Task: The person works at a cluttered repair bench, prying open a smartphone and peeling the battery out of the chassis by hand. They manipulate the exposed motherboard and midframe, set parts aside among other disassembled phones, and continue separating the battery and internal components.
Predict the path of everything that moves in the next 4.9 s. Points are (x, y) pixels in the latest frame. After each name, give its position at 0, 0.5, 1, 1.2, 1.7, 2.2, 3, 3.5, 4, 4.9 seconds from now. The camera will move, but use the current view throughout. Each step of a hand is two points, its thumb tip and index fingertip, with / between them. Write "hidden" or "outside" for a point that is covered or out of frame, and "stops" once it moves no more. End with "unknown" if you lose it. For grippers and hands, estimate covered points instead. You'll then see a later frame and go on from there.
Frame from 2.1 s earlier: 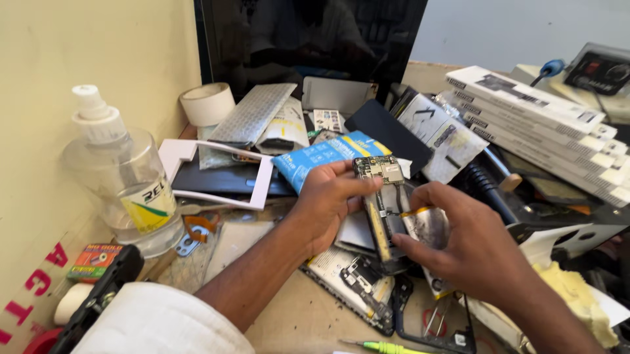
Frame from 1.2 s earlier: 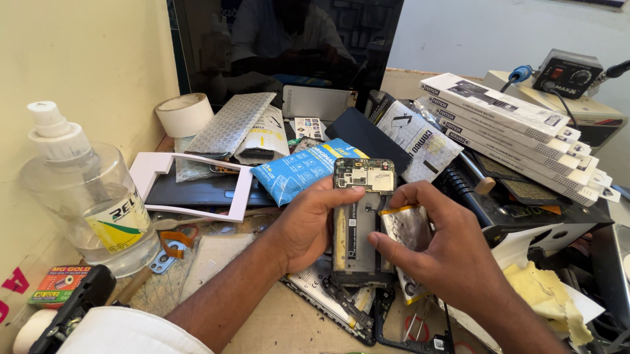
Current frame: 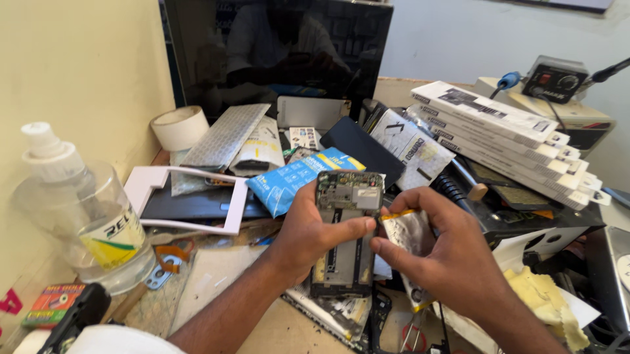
silver phone battery with yellow edges: (411, 252) (412, 252) (412, 253) (411, 253) (413, 257) (414, 256) (415, 256) (413, 256) (408, 245) (405, 237)
left hand: (369, 224)/(365, 196) (368, 219)/(367, 193) (366, 214)/(365, 208) (366, 214)/(368, 208) (364, 222)/(373, 205) (367, 219)/(373, 204) (367, 219)/(374, 205) (369, 216)/(368, 207) (372, 208)/(372, 199) (365, 193)/(364, 185)
right hand: (375, 245)/(393, 213) (374, 243)/(391, 209) (374, 243)/(392, 210) (374, 242)/(394, 209) (376, 243)/(395, 213) (376, 242)/(396, 213) (378, 238)/(396, 212) (377, 237)/(395, 211) (378, 236)/(396, 202) (379, 256)/(381, 203)

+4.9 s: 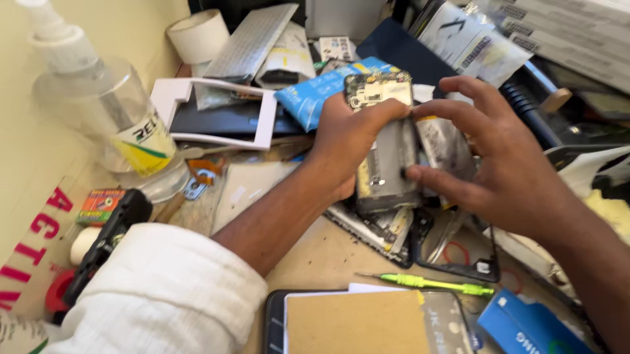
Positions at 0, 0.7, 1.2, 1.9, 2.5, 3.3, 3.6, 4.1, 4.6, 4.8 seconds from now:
opened smartphone chassis with exposed motherboard: (384, 143) (399, 146) (405, 155) (425, 175) (420, 175) (417, 177) (415, 177) (415, 180) stops
silver phone battery with yellow edges: (445, 155) (457, 142) (440, 134) (481, 159) (483, 164) (488, 170) (483, 168) (479, 165) (487, 168) (486, 163)
left hand: (402, 105)/(400, 97) (362, 62)/(398, 59) (363, 65)/(415, 80) (386, 75)/(430, 108) (373, 80)/(428, 96) (383, 82)/(436, 102) (381, 80)/(434, 102) (377, 81)/(431, 99) (382, 78)/(429, 105) (382, 80)/(429, 108)
right hand: (413, 176)/(420, 116) (443, 150)/(430, 110) (448, 147)/(428, 102) (460, 142)/(441, 122) (453, 155)/(434, 134) (453, 154)/(436, 136) (444, 158)/(434, 140) (436, 153)/(436, 138) (441, 148)/(441, 141) (441, 151)/(442, 138)

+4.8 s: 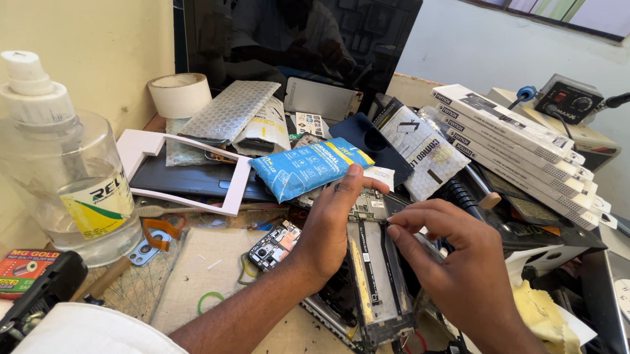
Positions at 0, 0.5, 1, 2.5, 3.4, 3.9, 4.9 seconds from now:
opened smartphone chassis with exposed motherboard: (376, 264) (377, 267) (384, 268) (381, 274) (368, 273) (374, 276) (380, 279)
silver phone battery with yellow edges: (433, 252) (429, 253) (429, 254) (433, 255) (428, 255) (425, 257) (423, 260)
left hand: (347, 167)/(385, 196) (351, 168)/(381, 198) (356, 170)/(378, 201) (357, 174)/(371, 207) (342, 173)/(366, 204) (354, 184)/(367, 203) (353, 174)/(369, 211)
right hand: (395, 236)/(396, 224) (394, 239)/(394, 224) (393, 242)/(393, 225) (391, 242)/(389, 235) (384, 243)/(383, 238) (387, 247)/(384, 236) (389, 251)/(385, 237)

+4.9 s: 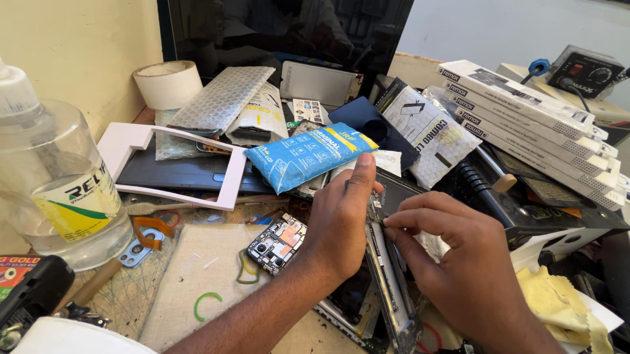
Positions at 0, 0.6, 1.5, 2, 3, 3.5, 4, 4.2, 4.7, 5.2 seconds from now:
opened smartphone chassis with exposed motherboard: (388, 268) (396, 275) (393, 276) (396, 276) (376, 260) (370, 247) (366, 234) (371, 238) (378, 239) (379, 240)
silver phone battery with yellow edges: (432, 248) (444, 247) (428, 251) (443, 247) (439, 262) (448, 266) (455, 267) stops
left hand: (355, 161)/(374, 199) (366, 150)/(381, 197) (361, 149)/(376, 198) (367, 149)/(379, 198) (351, 161)/(378, 183) (377, 218)/(360, 184) (381, 204)/(381, 190) (388, 211)/(387, 188) (396, 215)/(396, 182) (399, 218)/(397, 184)
right hand: (396, 239)/(391, 225) (401, 237)/(400, 229) (393, 243)/(392, 226) (402, 243)/(398, 231) (398, 249)/(410, 205) (404, 239)/(400, 220) (407, 227)/(407, 223) (407, 229)/(413, 228) (416, 229)/(415, 227) (414, 232)/(416, 234)

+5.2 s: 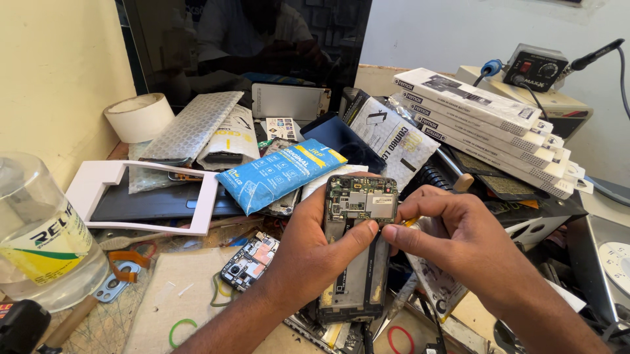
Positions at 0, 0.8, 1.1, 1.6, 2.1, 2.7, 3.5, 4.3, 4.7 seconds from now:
opened smartphone chassis with exposed motherboard: (357, 248) (355, 250) (340, 257) (347, 253) (347, 254) (348, 256) (354, 257) (358, 262) (379, 242)
silver phone battery with yellow edges: (435, 269) (495, 263) (536, 293) (501, 279) (443, 261) (424, 271) (432, 276) (438, 276) (456, 270)
left hand: (373, 225)/(371, 192) (373, 234)/(372, 203) (355, 240)/(351, 202) (368, 234)/(354, 191) (365, 234)/(359, 181) (367, 236)/(361, 188) (369, 232)/(367, 192) (376, 242)/(379, 196) (390, 231)/(395, 186)
right hand: (392, 236)/(396, 238) (477, 196)/(440, 223) (563, 224)/(542, 321) (515, 217)/(472, 249) (409, 224)/(413, 233) (381, 230)/(391, 241) (384, 233)/(388, 233) (390, 238)/(408, 240) (420, 223)/(404, 216)

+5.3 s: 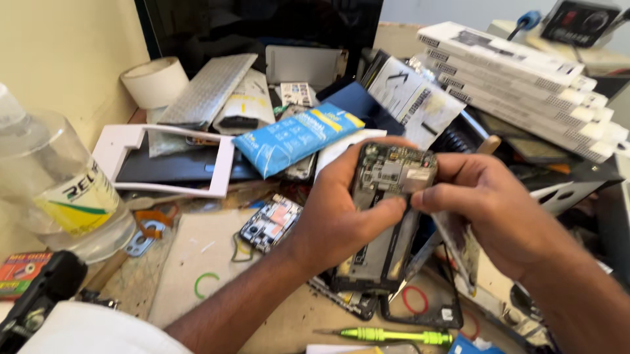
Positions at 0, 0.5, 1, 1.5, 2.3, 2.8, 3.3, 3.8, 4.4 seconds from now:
opened smartphone chassis with exposed motherboard: (384, 216) (384, 221) (384, 221) (390, 221) (390, 205) (391, 207) (379, 216) (370, 215) (336, 182)
left hand: (402, 203)/(410, 153) (399, 202)/(405, 155) (402, 204)/(406, 155) (407, 206)/(418, 157) (410, 189)/(406, 150) (401, 198)/(405, 151) (400, 200)/(403, 153) (393, 197)/(391, 150) (334, 146)/(345, 134)
right hand: (423, 200)/(406, 194) (423, 207)/(402, 192) (421, 201)/(405, 194) (431, 205)/(414, 194) (427, 187)/(416, 182) (427, 189)/(414, 182) (416, 194)/(403, 194) (435, 179)/(423, 176) (399, 200)/(400, 208)

